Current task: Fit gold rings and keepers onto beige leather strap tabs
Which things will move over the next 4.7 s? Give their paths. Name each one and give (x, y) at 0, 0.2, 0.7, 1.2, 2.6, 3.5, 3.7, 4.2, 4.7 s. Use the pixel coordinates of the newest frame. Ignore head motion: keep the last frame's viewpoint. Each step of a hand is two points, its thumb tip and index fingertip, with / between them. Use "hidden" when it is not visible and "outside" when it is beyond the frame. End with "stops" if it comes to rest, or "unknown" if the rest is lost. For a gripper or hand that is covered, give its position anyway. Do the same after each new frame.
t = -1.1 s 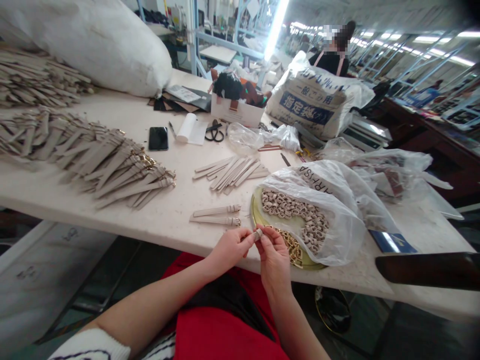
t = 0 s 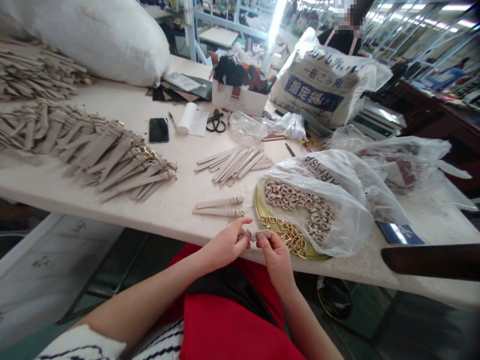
beige leather strap tab with gold ring: (251, 236) (251, 240) (251, 247) (247, 251) (236, 266) (229, 226) (225, 208) stops
beige leather strap tab: hidden hidden hidden hidden hidden hidden hidden (215, 170) (240, 249)
small beige keeper loop: (253, 237) (254, 241) (255, 248) (251, 251) (248, 259) (240, 225) hidden hidden hidden
left hand: (247, 239)/(253, 223) (249, 241)/(255, 226) (252, 247)/(247, 242) (254, 257)/(254, 250) (250, 260)/(246, 267) (243, 231)/(243, 232) (233, 201)/(232, 202) (221, 174)/(220, 176) (262, 241)/(258, 245)
right hand: (263, 236)/(258, 242) (266, 236)/(259, 242) (256, 250)/(254, 250) (257, 247)/(256, 243) (255, 256)/(253, 252) unknown

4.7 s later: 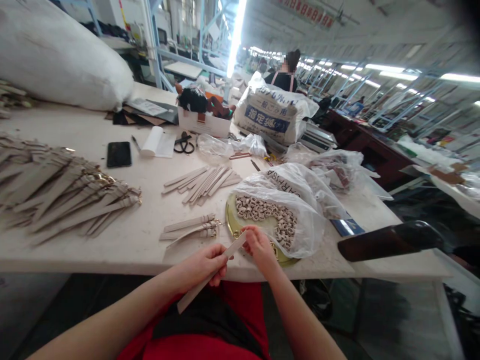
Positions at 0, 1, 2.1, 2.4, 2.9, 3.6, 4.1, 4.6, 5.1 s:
beige leather strap tab: (212, 272) (210, 272) (212, 268) (208, 279) (207, 277) (203, 268) (204, 277) (206, 269) (209, 269)
small beige keeper loop: hidden (245, 241) (244, 244) (239, 250) (233, 258) hidden hidden hidden hidden
small gold ring: hidden hidden hidden hidden hidden hidden (244, 234) (239, 233) (236, 249)
left hand: (232, 259)/(229, 264) (227, 250)/(233, 255) (224, 265)/(226, 270) (224, 263)/(225, 274) (223, 265)/(223, 276) (221, 252)/(221, 259) (222, 257)/(219, 263) (221, 256)/(223, 262) (218, 265)/(219, 274)
right hand: (247, 232)/(243, 233) (246, 236)/(246, 240) (246, 243)/(244, 240) (241, 248)/(240, 246) (234, 257)/(232, 254) (257, 226)/(255, 223) (247, 235)/(245, 235) (240, 237)/(239, 230) (238, 249)/(233, 240)

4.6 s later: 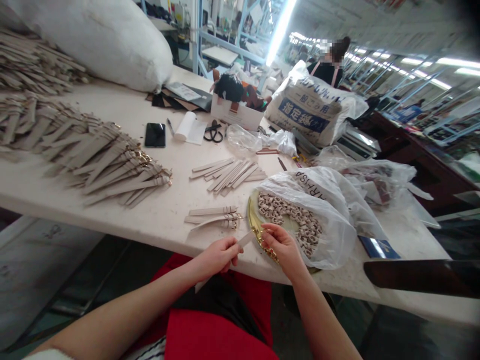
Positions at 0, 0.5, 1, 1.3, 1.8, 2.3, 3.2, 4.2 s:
beige leather strap tab: (225, 257) (229, 258) (237, 256) (238, 255) (234, 258) (232, 260) (237, 249) (231, 247)
small gold ring: (262, 229) (258, 244) (251, 251) (241, 251) (240, 254) (239, 254) hidden hidden
small beige keeper loop: hidden hidden hidden hidden hidden hidden (282, 222) (256, 240)
left hand: (242, 248)/(242, 254) (238, 256)/(238, 265) (241, 259)/(239, 268) (245, 256)/(241, 262) (245, 258)/(237, 264) (243, 259)/(237, 263) (253, 250)/(248, 255) (244, 245)/(241, 252)
right hand: (263, 233)/(261, 226) (261, 245)/(255, 235) (252, 251)/(247, 242) (244, 256)/(240, 247) (245, 260)/(244, 255) (245, 260)/(245, 256) (278, 229)/(274, 229) (259, 238)/(257, 242)

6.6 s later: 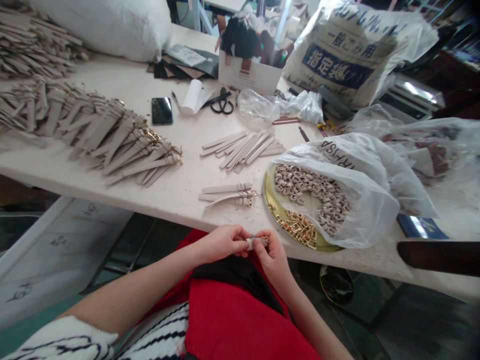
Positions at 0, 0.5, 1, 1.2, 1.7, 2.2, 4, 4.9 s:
beige leather strap tab with gold ring: (229, 197) (229, 197) (226, 192) (225, 190) (212, 172) hidden hidden hidden
beige leather strap tab: (244, 244) (243, 239) (237, 205) (224, 191) (212, 171) hidden hidden hidden
beige leather strap tab with gold ring: (227, 189) (227, 189) (227, 189) (225, 184) (214, 167) hidden hidden hidden
pile of beige straps with gold rings: (96, 129) (96, 129) (96, 129) (96, 129) (96, 129) (46, 116) (47, 107) (74, 113)
small gold ring: (266, 242) (266, 236) (260, 201) (244, 186) hidden hidden hidden hidden
small beige keeper loop: (251, 244) (251, 238) (250, 201) hidden hidden hidden hidden hidden
left hand: (253, 245)/(251, 245) (255, 242)/(254, 241) (249, 210)/(252, 195) (228, 199)/(237, 186) (210, 178)/(217, 171) (147, 155)/(135, 136) (145, 143)/(129, 122) (207, 155)/(197, 137)
right hand: (256, 240)/(257, 239) (260, 235)/(257, 236) (263, 209)/(257, 202) (255, 209)/(254, 201) (253, 216)/(252, 210) (253, 217)/(252, 212) unknown

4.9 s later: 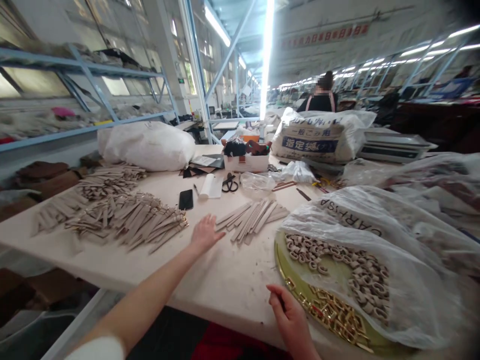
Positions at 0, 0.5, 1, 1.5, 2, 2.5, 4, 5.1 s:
beige leather strap tab: hidden hidden hidden (234, 240) (272, 303) (266, 314) (268, 303) (273, 306)
bunch of plain beige leather strips: (251, 218) (272, 217) (260, 234) (242, 245) stops
small beige keeper loop: hidden hidden hidden hidden hidden (327, 258) (308, 269) (294, 298)
left hand: (222, 232)/(215, 217) (267, 230)/(262, 214) (250, 247)/(245, 243) (242, 243)/(241, 242) (284, 309)/(283, 303) (282, 294)/(287, 291) (284, 286)/(285, 294) (285, 302)/(280, 317)
right hand: (272, 296)/(268, 289) (276, 292)/(268, 285) (282, 303)/(276, 294) (274, 304)/(271, 297) (302, 284)/(304, 300) (327, 259)/(325, 258) (305, 269)/(311, 272) (294, 297)/(297, 295)

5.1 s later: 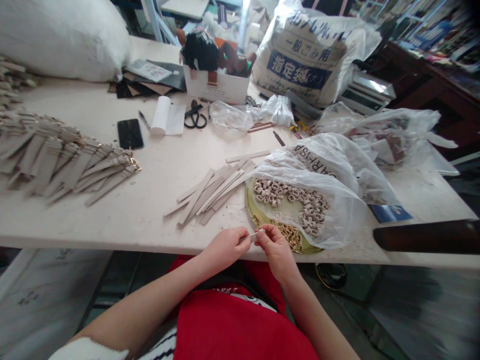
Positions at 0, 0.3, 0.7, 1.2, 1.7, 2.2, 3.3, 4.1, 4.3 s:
beige leather strap tab: (240, 243) (242, 248) (231, 258) (221, 250) (232, 239) (239, 240) (243, 242) stops
small beige keeper loop: (258, 234) (255, 240) (244, 237) hidden hidden hidden hidden hidden hidden
small gold ring: hidden hidden hidden (259, 218) (255, 224) (249, 232) (244, 240) hidden hidden
left hand: (251, 240)/(246, 250) (249, 243)/(247, 250) (246, 245)/(249, 228) (240, 228)/(239, 231) (245, 229)/(244, 237) (248, 237)/(247, 244) (252, 244)/(244, 252) (254, 240)/(250, 241) (256, 235)/(250, 242)
right hand: (259, 234)/(260, 231) (260, 237)/(258, 237) (251, 238)/(248, 244) (261, 219)/(260, 220) (255, 226)/(255, 220) (254, 231)/(256, 231) (251, 238)/(251, 240) (273, 223)/(270, 227) (293, 199)/(291, 199)

